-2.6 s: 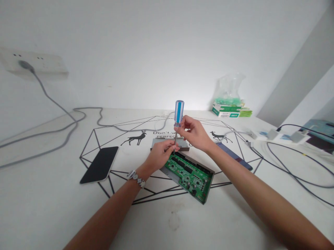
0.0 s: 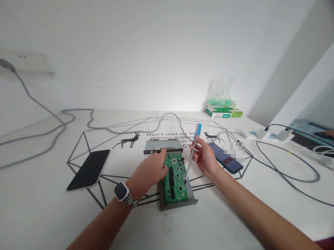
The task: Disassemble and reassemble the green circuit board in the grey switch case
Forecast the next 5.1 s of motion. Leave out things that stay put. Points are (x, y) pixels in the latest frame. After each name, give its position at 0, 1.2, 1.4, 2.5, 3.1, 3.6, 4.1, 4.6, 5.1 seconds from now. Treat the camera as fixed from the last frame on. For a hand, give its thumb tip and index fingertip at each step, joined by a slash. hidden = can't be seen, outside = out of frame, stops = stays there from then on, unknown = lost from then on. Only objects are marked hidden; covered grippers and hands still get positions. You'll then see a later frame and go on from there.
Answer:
left hand: (165, 165)/(167, 155) (151, 157)/(151, 161) (152, 155)/(152, 161) (163, 153)/(156, 162) (163, 152)/(157, 161) (163, 152)/(156, 162) (161, 152)/(158, 159) (162, 158)/(161, 157) (160, 158)/(160, 159)
right hand: (196, 136)/(195, 144) (190, 140)/(190, 143) (190, 140)/(190, 143) (195, 139)/(196, 142) (195, 139)/(197, 143) (195, 139)/(197, 142) (196, 139)/(197, 141) stops

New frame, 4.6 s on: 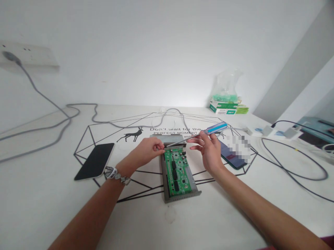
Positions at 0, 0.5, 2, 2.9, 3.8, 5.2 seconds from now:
blue-handled screwdriver: (199, 135) (200, 135) (199, 134) (201, 135) (165, 111) (167, 119)
right hand: (201, 132)/(202, 135) (201, 131)/(202, 135) (195, 135)/(194, 137) (190, 137)/(188, 140) (159, 127)/(164, 135) (165, 127)/(163, 126)

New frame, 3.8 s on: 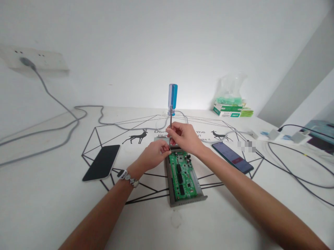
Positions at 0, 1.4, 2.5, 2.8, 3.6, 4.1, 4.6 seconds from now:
blue-handled screwdriver: (172, 115) (173, 122) stops
left hand: (171, 152)/(168, 153) (172, 148)/(170, 150) (174, 145)/(175, 146) (177, 146)/(174, 145) (174, 145)/(176, 147) (175, 144)/(173, 144) (176, 144)/(174, 143)
right hand: (166, 130)/(171, 138) (172, 130)/(169, 129) (170, 131)/(167, 129) (170, 132)/(173, 133) stops

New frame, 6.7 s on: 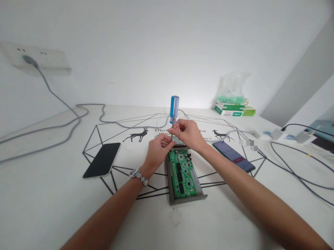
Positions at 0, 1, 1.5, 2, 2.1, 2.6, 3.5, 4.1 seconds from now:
right hand: (168, 130)/(174, 132) (170, 128)/(173, 127) (171, 124)/(173, 124) (170, 124)/(176, 123) (171, 124)/(173, 121) (171, 125)/(175, 123) (170, 123)/(179, 125) (172, 124)/(177, 125)

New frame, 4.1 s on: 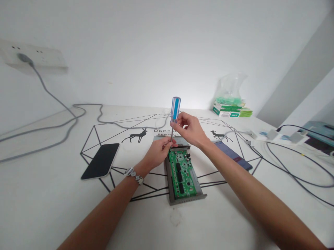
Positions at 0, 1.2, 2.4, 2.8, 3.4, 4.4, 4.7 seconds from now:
blue-handled screwdriver: (174, 122) (174, 122) (199, 121) (201, 130) (196, 133) (204, 134) (204, 134)
left hand: (173, 143)/(176, 144) (172, 148)/(171, 151) (171, 154)/(169, 150) (169, 154)/(169, 145) (160, 146)/(161, 143) (169, 149)/(166, 153) (169, 146)/(166, 153)
right hand: (172, 124)/(177, 125) (171, 122)/(177, 123) (203, 114)/(204, 122) (207, 126)/(206, 130) (197, 130)/(198, 132) (201, 132)/(205, 135) (204, 131)/(207, 135)

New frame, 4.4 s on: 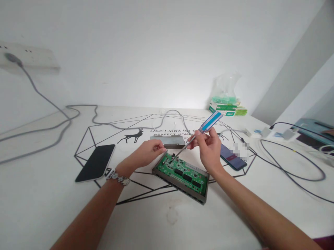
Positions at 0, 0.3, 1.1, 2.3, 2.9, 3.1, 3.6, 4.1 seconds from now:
blue-handled screwdriver: (198, 133) (199, 133) (201, 132) (202, 132) (202, 131) (199, 129) (173, 113) (169, 122)
right hand: (196, 131)/(200, 134) (198, 130)/(202, 134) (201, 129)/(203, 133) (202, 129)/(204, 132) (189, 136)/(185, 138) (185, 133)/(182, 137) (165, 126)/(170, 135) (163, 135)/(170, 143)

